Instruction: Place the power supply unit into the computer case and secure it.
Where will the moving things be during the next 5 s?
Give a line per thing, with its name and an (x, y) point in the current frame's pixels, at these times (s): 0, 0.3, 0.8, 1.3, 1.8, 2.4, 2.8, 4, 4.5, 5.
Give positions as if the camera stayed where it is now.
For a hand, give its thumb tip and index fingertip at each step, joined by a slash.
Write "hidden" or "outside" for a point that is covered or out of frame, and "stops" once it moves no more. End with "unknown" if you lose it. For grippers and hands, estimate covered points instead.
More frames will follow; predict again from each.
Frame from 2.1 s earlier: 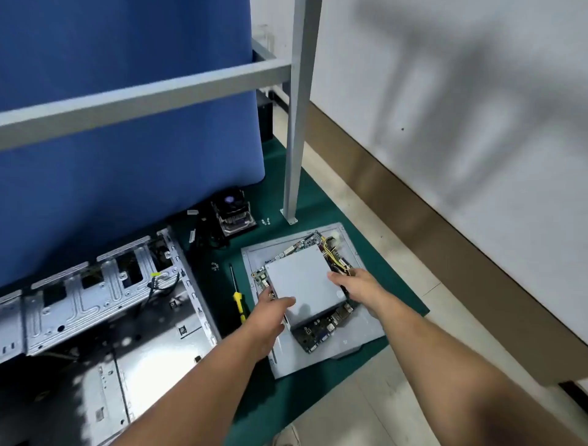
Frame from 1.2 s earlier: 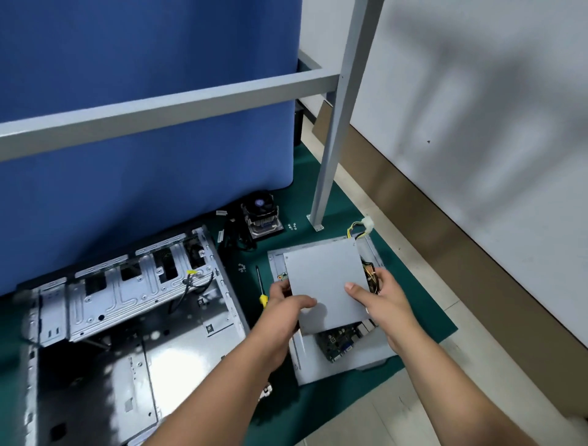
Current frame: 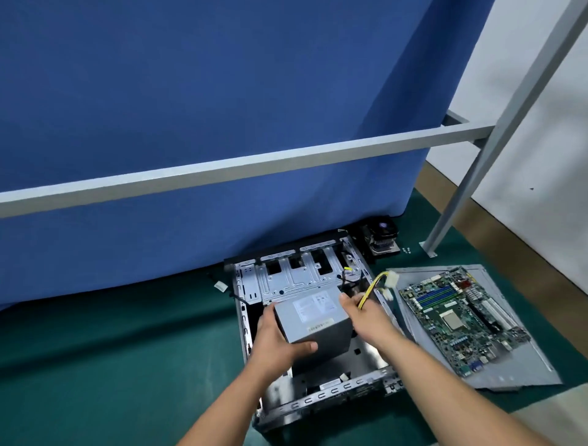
gray power supply unit: (314, 326) (317, 329) (315, 336) (315, 335) (315, 341) (285, 343) (272, 354) (273, 354) (273, 357) (277, 368)
left hand: (316, 348)/(286, 305) (320, 356)/(287, 318) (314, 358)/(296, 328) (288, 320)/(296, 328) (250, 309)/(247, 288) (247, 312)/(248, 289) (248, 313)/(249, 289) (249, 332)/(247, 308) (250, 339)/(247, 312) (250, 336)/(245, 311)
right hand: (342, 292)/(343, 309) (344, 296)/(350, 313) (327, 316)/(340, 325) (283, 350)/(331, 320) (287, 355)/(326, 324) (294, 382)/(280, 324) (285, 389)/(265, 334) (267, 343)/(276, 320) (260, 328)/(267, 339) (266, 336)/(269, 347)

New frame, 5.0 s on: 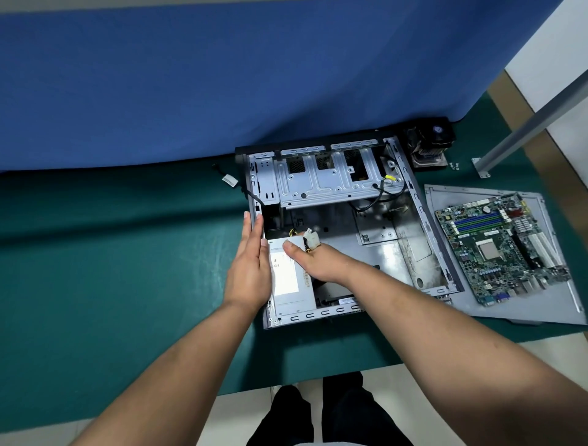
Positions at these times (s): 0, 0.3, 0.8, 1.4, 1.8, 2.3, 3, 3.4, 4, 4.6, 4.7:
gray power supply unit: (291, 276) (292, 277) (292, 278) (294, 280) (296, 279) (299, 279) (286, 291) stops
open metal computer case: (345, 230) (345, 230) (345, 230) (345, 230) (344, 233) (347, 235) (348, 246) stops
left hand: (265, 241)/(261, 213) (265, 243)/(261, 213) (263, 243)/(261, 214) (285, 250)/(283, 233) (316, 250)/(295, 248) (310, 250)/(296, 249) (320, 256)/(318, 237) (331, 259)/(327, 246) (289, 233)/(283, 235) (289, 212)/(284, 207) (289, 211)/(285, 201)
right hand: (283, 243)/(284, 254) (282, 248)/(286, 256) (276, 238)/(285, 247) (312, 229)/(310, 241) (336, 327)/(351, 299) (333, 322)/(358, 296) (353, 299)/(361, 282) (401, 263)/(402, 248) (400, 266)/(404, 257) stops

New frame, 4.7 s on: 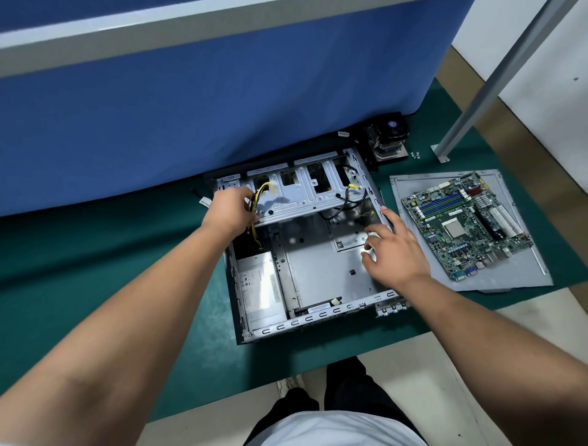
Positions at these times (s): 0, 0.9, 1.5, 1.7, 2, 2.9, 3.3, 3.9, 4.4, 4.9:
gray power supply unit: (261, 291) (261, 289) (263, 291) (264, 292) (263, 292) (263, 292) (262, 306) stops
open metal computer case: (307, 241) (307, 241) (307, 241) (307, 241) (307, 241) (302, 240) (305, 242) (300, 257) (299, 259) (297, 251)
left hand: (258, 218)/(252, 209) (249, 215)/(250, 200) (253, 220)/(253, 200) (253, 220)/(255, 198) (254, 222)/(249, 197) (279, 260)/(268, 265) (275, 227)/(291, 197) (266, 230)/(301, 195) (316, 193)/(314, 176) (334, 176)/(331, 155)
right hand: (366, 255)/(371, 248) (250, 263)/(261, 255) (252, 254)/(266, 258) (252, 252)/(269, 253) (253, 256)/(273, 253) (365, 248)/(365, 243) (386, 243)/(389, 203) (392, 254)/(389, 226) (367, 241)/(382, 228) (386, 228)/(396, 222)

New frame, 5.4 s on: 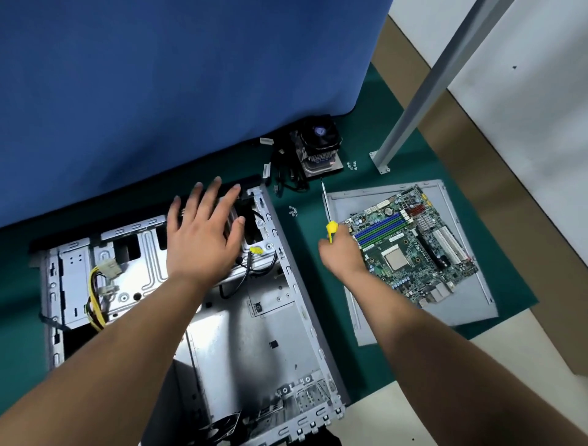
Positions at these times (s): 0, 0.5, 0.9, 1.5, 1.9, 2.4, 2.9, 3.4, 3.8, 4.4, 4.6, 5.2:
yellow and green screwdriver: (332, 227) (378, 160) (369, 162) (357, 173) (305, 240) (247, 333) (207, 377) (188, 388) (186, 396) outside outside outside
small silver screw: hidden hidden hidden hidden (272, 257) (207, 363) (131, 325) (116, 336) (111, 342) (120, 423) outside outside
left hand: (236, 217)/(230, 187) (242, 185)/(238, 174) (241, 186)/(236, 176) (243, 186)/(240, 175) (259, 264)/(262, 256) (198, 377)/(209, 358) (134, 333)/(147, 320) (113, 340)/(129, 317) (110, 351)/(125, 328) (127, 427)/(139, 422) outside outside
right hand: (325, 241)/(332, 239) (365, 161)/(370, 169) (361, 164)/(367, 170) (345, 180)/(341, 183) (276, 253)/(274, 254) (207, 362)/(214, 355) (200, 395)/(202, 384) (182, 402)/(185, 391) (178, 410)/(185, 399) outside outside outside

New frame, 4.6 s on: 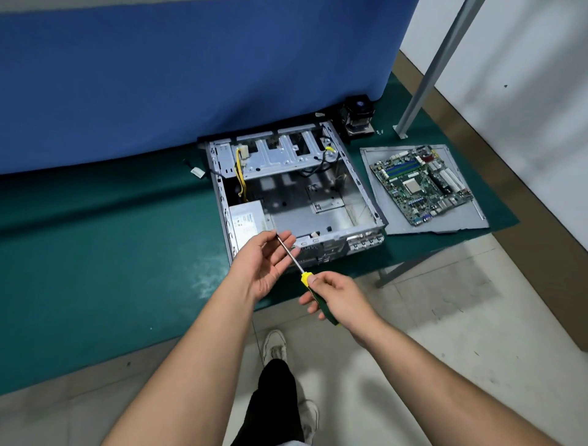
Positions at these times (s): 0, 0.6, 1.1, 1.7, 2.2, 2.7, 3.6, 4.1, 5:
yellow and green screwdriver: (307, 278) (294, 317) (294, 312) (291, 311) (293, 310) (295, 308) (289, 311) stops
small silver screw: (277, 235) (278, 267) stops
left hand: (279, 236)/(285, 238) (276, 269)/(283, 267) (276, 265)/(283, 265) (283, 285)/(289, 277) (265, 264)/(264, 233) (261, 257)/(263, 224) (283, 289)/(290, 276) (286, 282)/(286, 269) (290, 282)/(277, 269)
right hand: (308, 276)/(307, 288) (297, 319)/(290, 325) (295, 313)/(289, 319) (295, 307)/(279, 317) (296, 309)/(285, 323) (297, 307)/(289, 321) (292, 316)/(284, 327) (288, 314)/(280, 329) (286, 311)/(286, 323)

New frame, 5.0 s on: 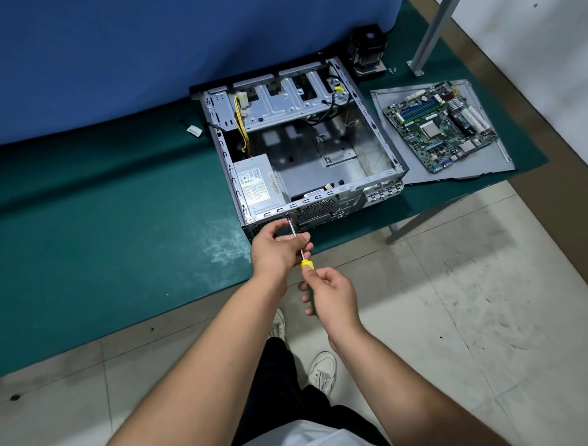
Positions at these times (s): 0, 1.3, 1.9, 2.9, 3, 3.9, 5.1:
yellow and green screwdriver: (307, 266) (309, 263) (312, 263) (425, 87) (423, 76) (396, 65) (374, 81)
left hand: (306, 237)/(290, 226) (275, 220)/(275, 191) (274, 217)/(274, 182) (354, 75)/(351, 66) (355, 72)/(352, 67) (350, 75)/(349, 74) (339, 105)/(343, 104)
right hand: (304, 267)/(304, 279) (306, 260)/(306, 275) (304, 262)/(304, 278) (408, 89)/(409, 96) (408, 81)/(409, 87) (397, 67)/(401, 70) (342, 105)/(348, 101)

